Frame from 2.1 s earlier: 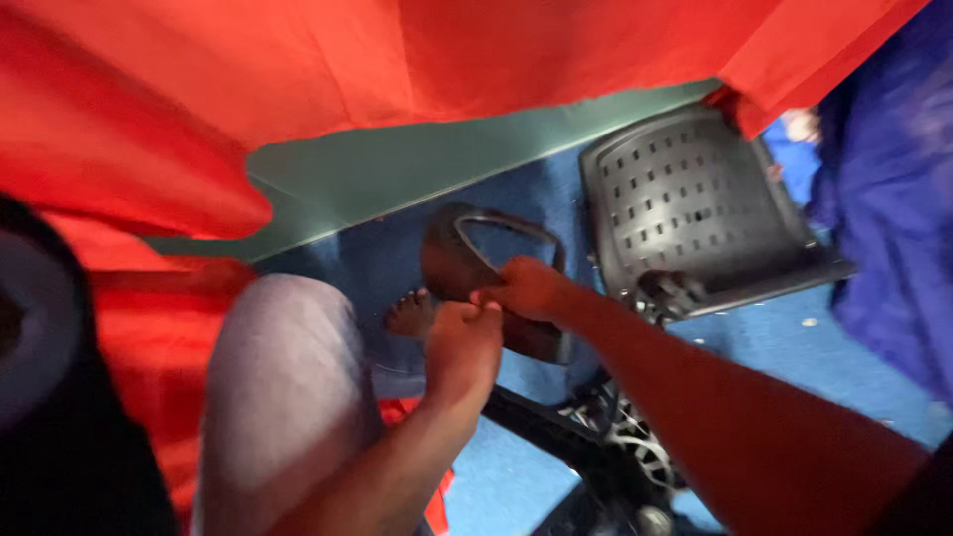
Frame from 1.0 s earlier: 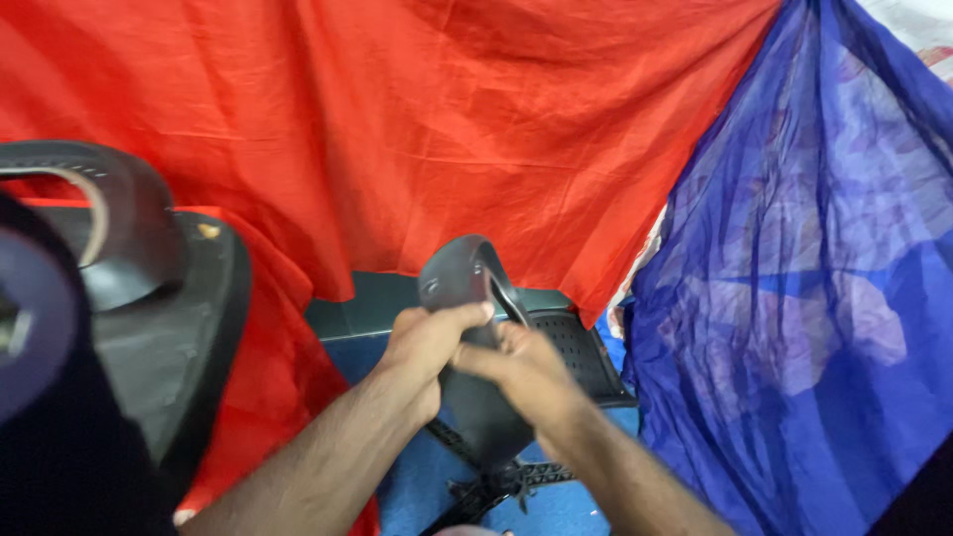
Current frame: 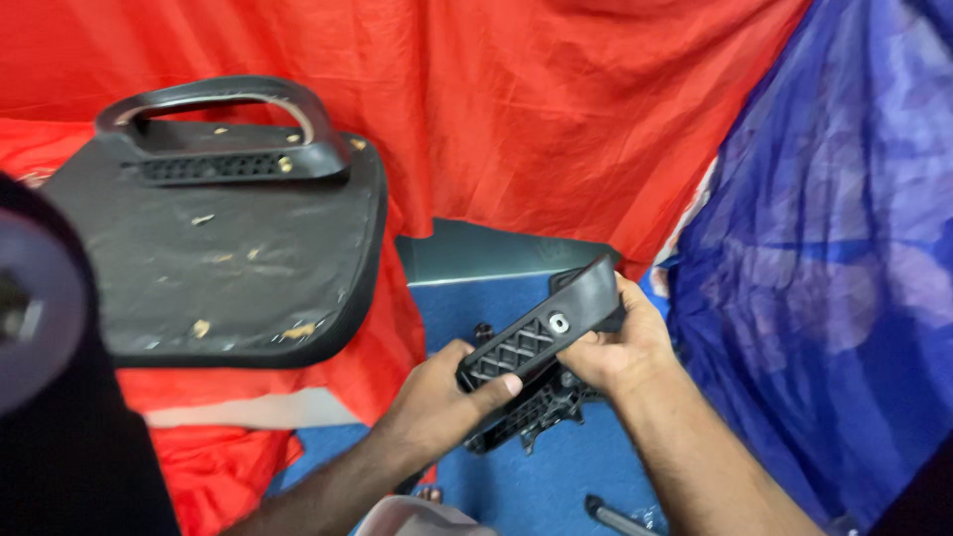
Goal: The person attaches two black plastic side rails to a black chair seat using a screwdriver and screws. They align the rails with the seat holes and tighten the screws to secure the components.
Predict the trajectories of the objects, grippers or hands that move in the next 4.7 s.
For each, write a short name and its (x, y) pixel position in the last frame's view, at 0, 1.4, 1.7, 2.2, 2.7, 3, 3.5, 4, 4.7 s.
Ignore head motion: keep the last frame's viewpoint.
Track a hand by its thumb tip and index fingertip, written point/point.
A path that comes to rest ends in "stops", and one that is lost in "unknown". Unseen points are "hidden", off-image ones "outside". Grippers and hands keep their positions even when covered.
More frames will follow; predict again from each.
black plastic side rail (armrest): (518, 345) (157, 318) (179, 319) (189, 318) (200, 321) (206, 317) stops
left hand: (512, 385)/(484, 373) (53, 352)/(40, 280) (87, 344)/(67, 286) (102, 342)/(83, 284) (110, 342)/(90, 289) (119, 341)/(101, 288) (120, 342)/(107, 293) (121, 340)/(105, 288) (116, 338)/(96, 287)
right hand: (607, 274)/(595, 269) (231, 355)/(256, 312) (254, 355)/(269, 306) (256, 358)/(280, 292) (315, 354)/(343, 312) (315, 349)/(345, 306) (314, 353)/(347, 311) (323, 348)/(347, 308) (331, 351)/(352, 311)

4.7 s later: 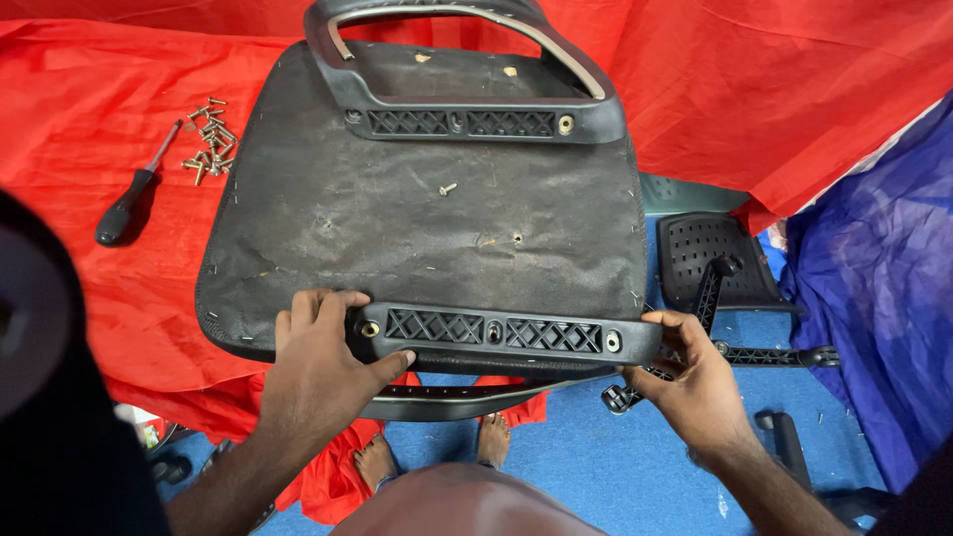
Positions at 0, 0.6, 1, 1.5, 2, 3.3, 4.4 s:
left hand: (407, 363)/(359, 293) (409, 361)/(350, 300) (402, 366)/(344, 302) (408, 360)/(349, 304) (408, 366)/(350, 306) (413, 369)/(348, 298) (391, 353)/(300, 276)
right hand: (627, 374)/(641, 325) (622, 371)/(640, 323) (623, 372)/(641, 318) (618, 377)/(645, 321) (624, 376)/(649, 327) (612, 382)/(660, 295) (470, 264)/(470, 224)

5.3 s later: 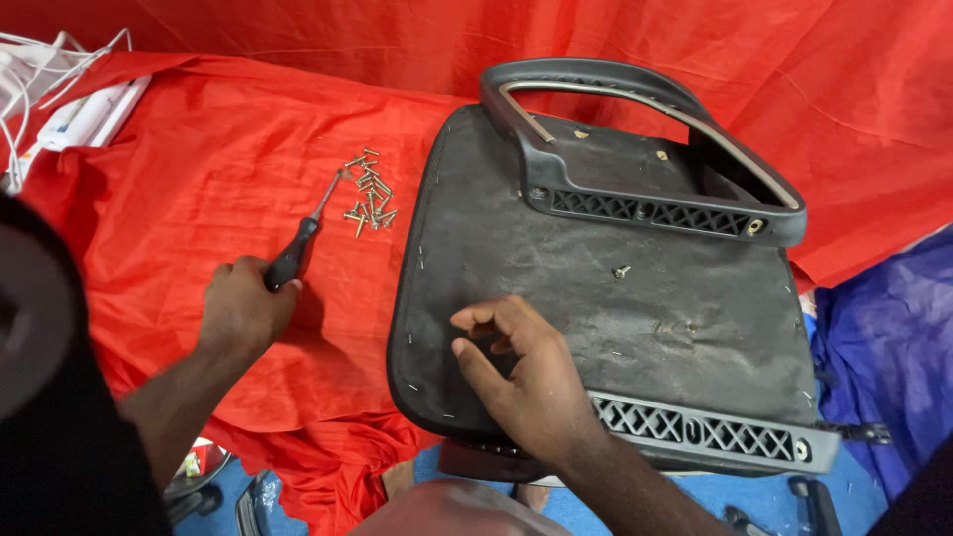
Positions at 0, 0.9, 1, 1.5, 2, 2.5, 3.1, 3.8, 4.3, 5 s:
black plastic side rail (armrest): (692, 432) (692, 432) (692, 432) (692, 432) (692, 432) (692, 432) (692, 432) (692, 432) (692, 432) (653, 411)
black-handled screwdriver: (304, 235) (365, 256) (367, 259) (365, 252) (388, 262) (433, 274) (427, 272) (568, 330) outside (923, 464)
metal screw: hidden hidden hidden hidden hidden (351, 218) (341, 174) (421, 259) (663, 370) (744, 404)
left hand: (298, 284)/(264, 274) (358, 284)/(348, 289) (346, 272)/(353, 285) (321, 204)/(347, 203) (339, 230)/(346, 226) (358, 231)/(340, 232) (338, 178)/(340, 175) (415, 275)/(420, 276) (657, 381)/(657, 388) (741, 415)/(735, 404)
right hand: (460, 348)/(463, 323) (348, 308)/(324, 245) (348, 299)/(333, 239) (326, 277)/(332, 230) (360, 279)/(368, 238) (409, 291)/(424, 254) (402, 289)/(415, 250) (620, 279)/(612, 283) outside outside

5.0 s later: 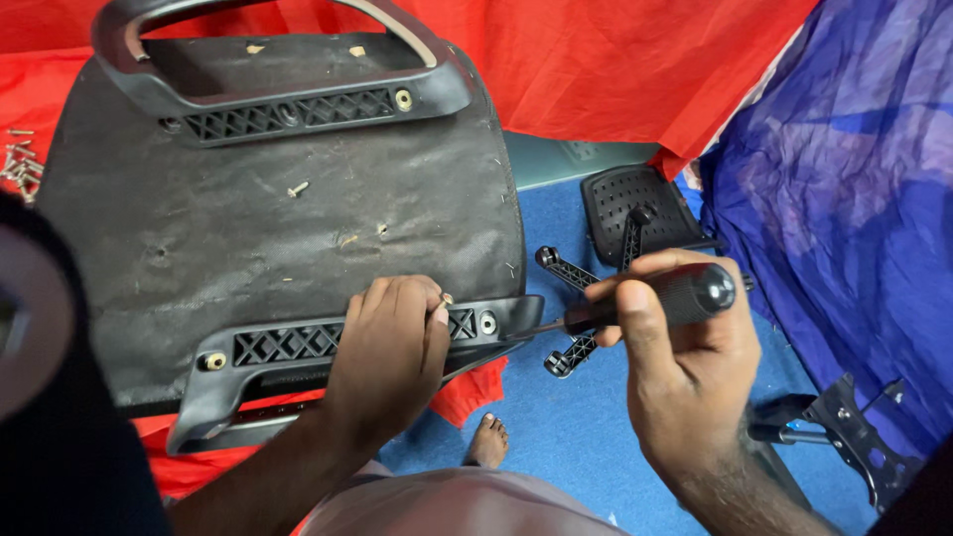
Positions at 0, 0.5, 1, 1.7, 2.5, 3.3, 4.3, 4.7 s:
black plastic side rail (armrest): (340, 339) (336, 347) (340, 350) (337, 366) (332, 364) (327, 365) (359, 364) (374, 388)
black-handled screwdriver: (610, 308) (655, 282) (640, 298) (570, 295) (547, 285) (600, 286) (512, 353) (520, 380)
metal screw: (445, 301) (452, 349) (458, 394) (450, 420) (449, 415) (448, 409) (367, 436) (339, 445)
left hand: (441, 314)/(436, 304) (446, 380)/(451, 353) (440, 382)/(443, 376) (441, 409)/(443, 402) (435, 405)/(432, 396) (436, 397)/(436, 395) (290, 424)/(322, 401) (300, 450)/(323, 434)
right hand: (632, 286)/(641, 271) (703, 236)/(697, 244) (670, 263)/(674, 258) (579, 270)/(599, 260) (521, 282)/(556, 253) (622, 254)/(643, 249) (500, 391)/(504, 325) (510, 398)/(513, 341)

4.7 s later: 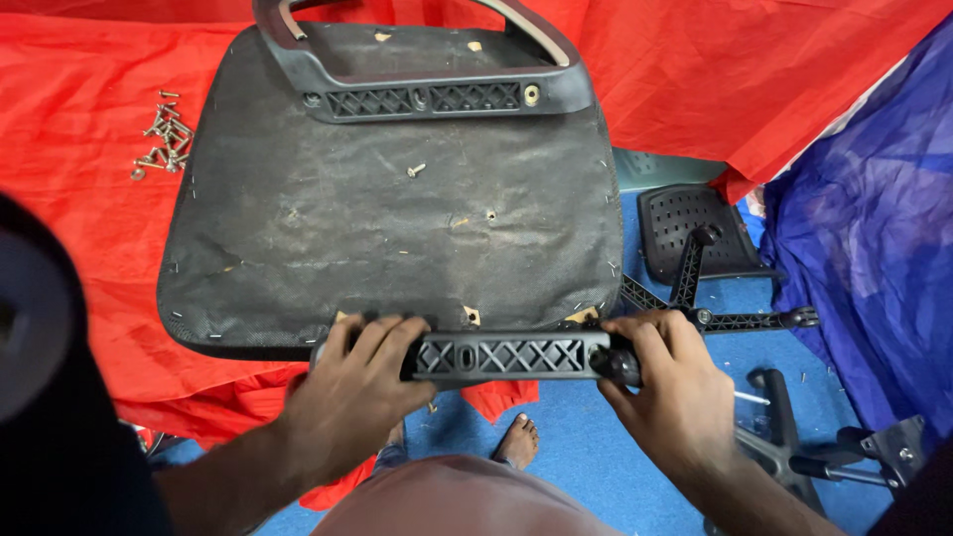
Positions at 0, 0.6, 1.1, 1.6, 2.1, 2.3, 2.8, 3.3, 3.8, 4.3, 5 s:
black plastic side rail (armrest): (466, 357) (461, 387) (454, 392) (446, 388) stops
black-handled screwdriver: (615, 363) (624, 373) (655, 306) (518, 235) (480, 263) (494, 264) (501, 269) (546, 236) (502, 262) (505, 258) (567, 254)
metal screw: (432, 406) (428, 446) (414, 456) (402, 448) (396, 450) (394, 450) (395, 450) (392, 445) (395, 450) stops
left hand: (396, 406)/(417, 394) (411, 456)/(420, 427) (422, 457)/(406, 434) (396, 451)/(382, 435) (391, 461)/(391, 436) (381, 459)/(384, 437) (366, 449)/(383, 439) (359, 441)/(374, 436) (379, 450)/(384, 438) (371, 443)/(389, 434) (379, 448)/(392, 436)
right hand: (601, 380)/(612, 326) (609, 394)/(607, 333) (646, 333)/(623, 278) (528, 195)/(536, 171) (448, 270)/(462, 245) (479, 253)/(491, 231) (494, 238)/(503, 231) (557, 184)/(568, 190) (486, 237)/(501, 224) (489, 227)/(504, 211) (589, 212)/(595, 213)

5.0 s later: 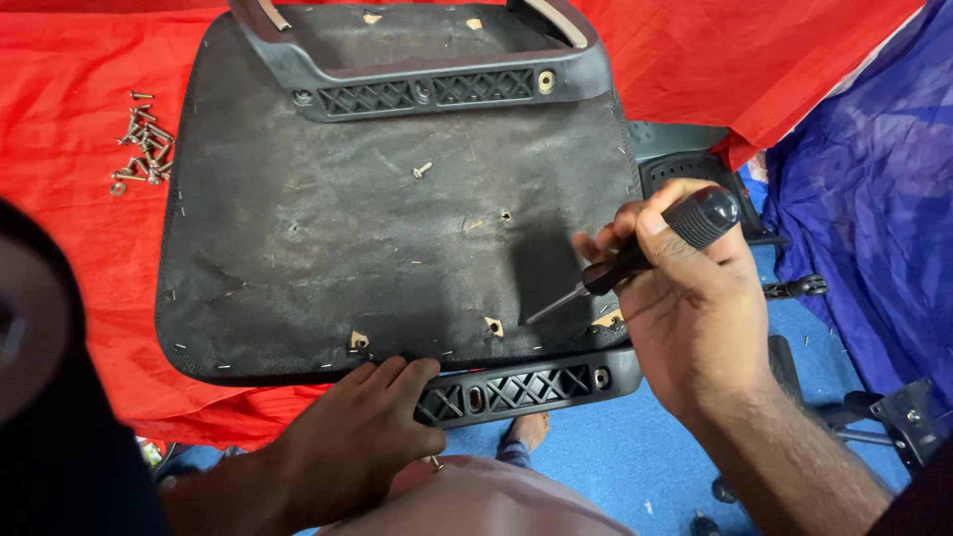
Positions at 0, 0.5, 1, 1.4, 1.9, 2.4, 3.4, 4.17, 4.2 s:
black-handled screwdriver: (625, 264) (591, 254) (550, 266) (572, 286) (617, 294) (546, 301) (560, 280) (624, 271) (617, 273)
left hand: (414, 465)/(426, 451) (412, 460)/(422, 452) (423, 465)/(429, 455) (416, 465)/(429, 453) (426, 480)/(425, 455) stops
right hand: (652, 217)/(658, 217) (596, 226)/(607, 208) (518, 272)/(537, 250) (563, 280)/(579, 251) (602, 318)/(627, 270) (518, 317)/(538, 282) (541, 255)/(564, 247) (637, 240)/(654, 222) (630, 247)/(649, 226)

